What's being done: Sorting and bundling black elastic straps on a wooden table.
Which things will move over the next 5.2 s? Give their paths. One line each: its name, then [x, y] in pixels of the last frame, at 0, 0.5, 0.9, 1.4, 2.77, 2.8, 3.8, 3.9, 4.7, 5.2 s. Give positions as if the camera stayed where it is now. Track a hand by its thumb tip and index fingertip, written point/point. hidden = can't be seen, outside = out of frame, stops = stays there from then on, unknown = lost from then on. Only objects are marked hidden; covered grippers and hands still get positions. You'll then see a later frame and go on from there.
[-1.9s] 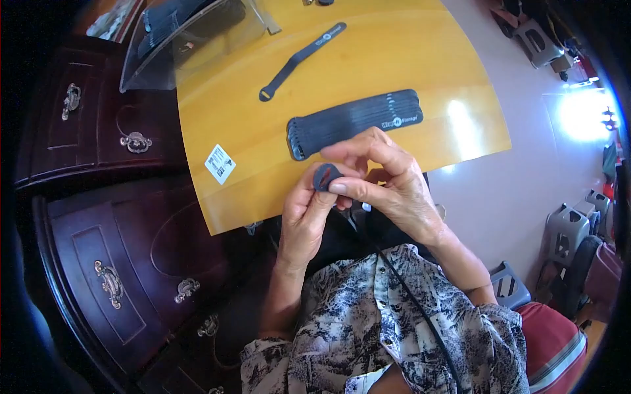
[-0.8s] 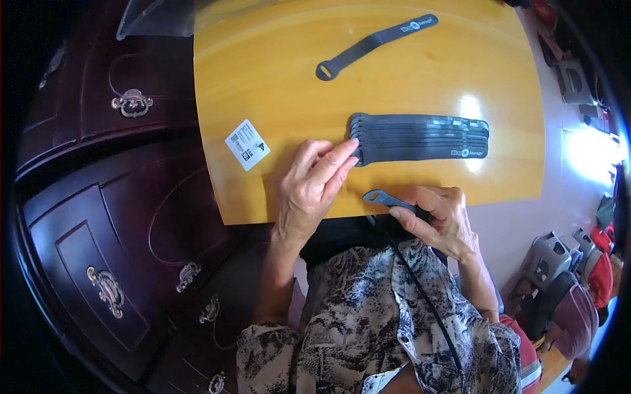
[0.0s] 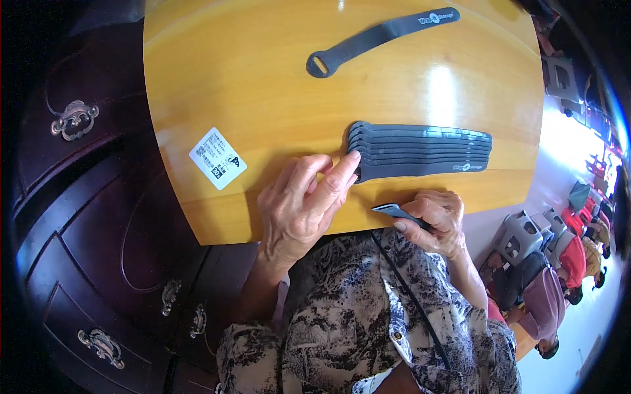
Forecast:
black strap with white logo: [414, 219] [414, 219] [412, 219] [412, 224] [410, 210] [410, 209] [418, 197] [416, 193] [418, 180] [419, 178]
left hand: [344, 180]/[357, 157] [341, 177]/[361, 150] [346, 174]/[355, 136] [346, 178]/[358, 139] [321, 103]/[318, 69] [319, 104]/[315, 72] [336, 198]/[337, 186] [335, 200]/[335, 189] [343, 181]/[334, 187] [344, 174]/[331, 186]
right hand: [392, 227]/[403, 217] [391, 226]/[402, 216] [392, 225]/[402, 219] [391, 229]/[402, 218] [390, 216]/[401, 211] [389, 215]/[399, 210] [468, 194]/[458, 203] [468, 189]/[462, 193] [483, 184]/[479, 183] [484, 182]/[479, 183]

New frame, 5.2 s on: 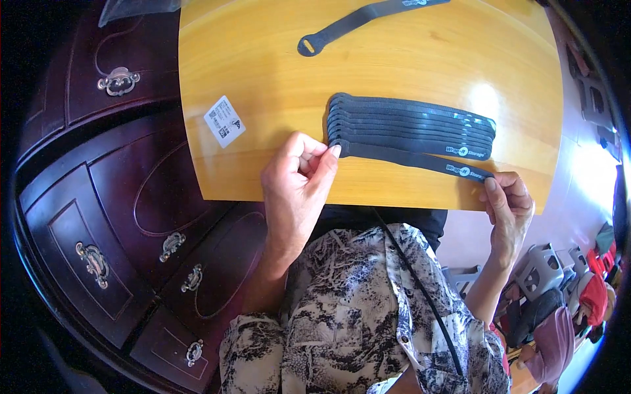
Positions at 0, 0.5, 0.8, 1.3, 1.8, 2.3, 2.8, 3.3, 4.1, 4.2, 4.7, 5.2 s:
black strap with white logo: [411, 160] [411, 154] [411, 153] [409, 153] [410, 152] [411, 150] [403, 142] [412, 149] stops
black strap with white logo: [367, 13] [367, 13] [367, 13] [367, 13] [367, 13] [367, 13] [367, 13] [367, 13] [390, 71] [407, 133] [409, 173] [411, 165]
left hand: [336, 149]/[322, 158] [335, 148]/[322, 157] [329, 148]/[316, 157] [326, 149]/[312, 161] [329, 148]/[315, 152] [333, 143]/[330, 143] [386, 155]/[389, 147] [365, 145]/[369, 138] [301, 92]/[298, 83] [302, 136]/[305, 126] [338, 164]/[333, 155] [338, 154]/[329, 149]
right hand: [491, 179]/[487, 181] [488, 168]/[486, 171] [479, 165]/[481, 172] [479, 161]/[483, 170] [482, 157]/[489, 166] [485, 155]/[493, 160] [404, 158]/[415, 159] [502, 114]/[501, 136] [484, 70]/[485, 69] [502, 140]/[501, 131] [489, 191]/[490, 191] [490, 186]/[491, 186]

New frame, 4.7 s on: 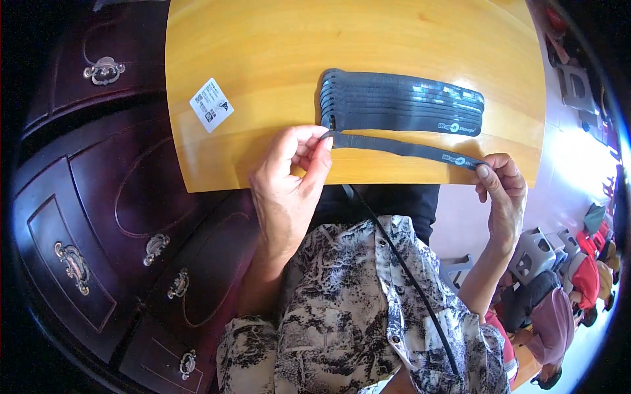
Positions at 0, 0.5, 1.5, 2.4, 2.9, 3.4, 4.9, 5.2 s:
black strap with white logo: [402, 149] [404, 140] [400, 135] [405, 133] [407, 131] [406, 129] [422, 126] [422, 126]
left hand: [328, 144]/[323, 135] [328, 135]/[319, 129] [328, 132]/[317, 126] [324, 132]/[315, 129] [323, 132]/[313, 130] [322, 130]/[310, 128] [391, 172]/[388, 112] unknown
right hand: [481, 165]/[481, 166] [481, 160]/[482, 161] [477, 147]/[478, 152] [474, 141]/[473, 147] [473, 137]/[475, 146] [471, 134]/[474, 143] [420, 107]/[420, 135] [459, 96]/[453, 126]

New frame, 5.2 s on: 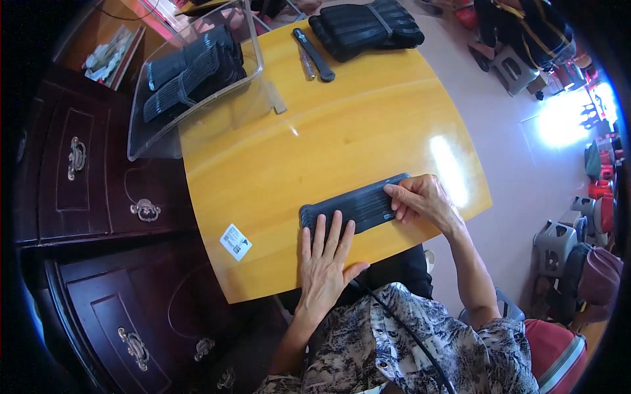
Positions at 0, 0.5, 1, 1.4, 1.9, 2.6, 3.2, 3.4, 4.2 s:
small clear-handled screwdriver: [307, 63] [307, 63] [302, 80] [286, 92] stops
thin bunch of black straps: [314, 54] [314, 54] [314, 54] [314, 54] [316, 54] [391, 168] [407, 186] [412, 182] [425, 179]
right hand: [388, 188]/[397, 209] [330, 95]/[338, 88] [302, 80]/[307, 79] [315, 92]/[316, 78] [328, 87]/[328, 76] [403, 213]/[400, 195] [410, 230]/[409, 220] [414, 232]/[414, 225] [427, 239]/[428, 234]

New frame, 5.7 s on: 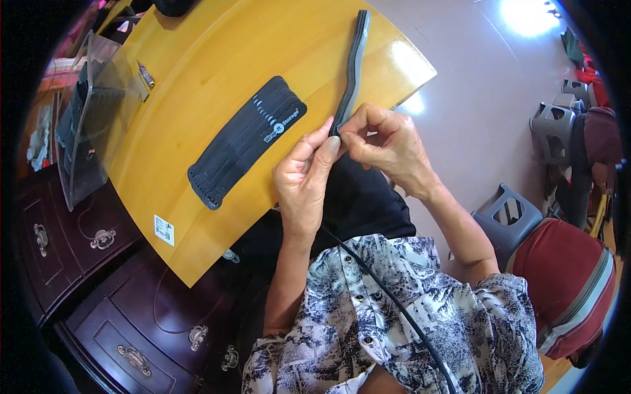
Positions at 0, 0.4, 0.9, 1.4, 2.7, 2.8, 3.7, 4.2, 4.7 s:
thin bunch of black straps: [353, 79] [351, 78] [347, 75] [384, 96] [366, 76] [361, 76] [330, 70] [342, 69] [330, 69]
left hand: [332, 141]/[331, 120] [326, 139]/[326, 120] [338, 144]/[333, 123] [350, 177]/[350, 160] [369, 148]/[364, 134] [367, 147]/[362, 133] [356, 133]/[349, 121] [349, 132]/[346, 121] [348, 131]/[342, 120]
right hand: [346, 140]/[356, 141] [345, 143]/[350, 134] [349, 145]/[363, 135] [396, 88]/[380, 82] [390, 145]/[392, 134] [388, 144]/[389, 133] [363, 132]/[375, 126] [364, 130]/[367, 124] [361, 123]/[367, 123]

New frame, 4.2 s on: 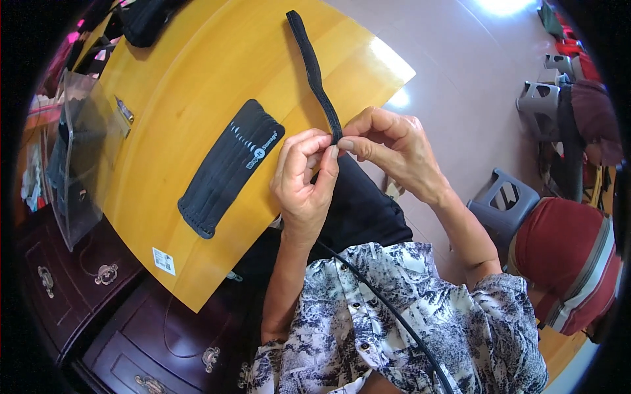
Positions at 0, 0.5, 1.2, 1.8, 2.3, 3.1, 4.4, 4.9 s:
thin bunch of black straps: [317, 84] [304, 85] [297, 79] [203, 73] [137, 195] [174, 210] [176, 171] [179, 164]
black strap: hidden hidden [318, 148] [204, 111] [133, 56] [220, 31] [211, 43] [211, 43]
left hand: [332, 148]/[327, 138] [330, 147]/[322, 137] [298, 151]/[301, 139] [266, 125]/[259, 118] [176, 273]/[172, 267] [208, 283]/[205, 279] [228, 195]/[214, 192] [233, 187]/[218, 184]
right hand: [345, 146]/[348, 137] [343, 138]/[348, 137] [339, 114]/[341, 120] [271, 48]/[246, 79] outside/[119, 20] [276, 44]/[274, 42] [230, 189]/[225, 176] [234, 182]/[236, 171]

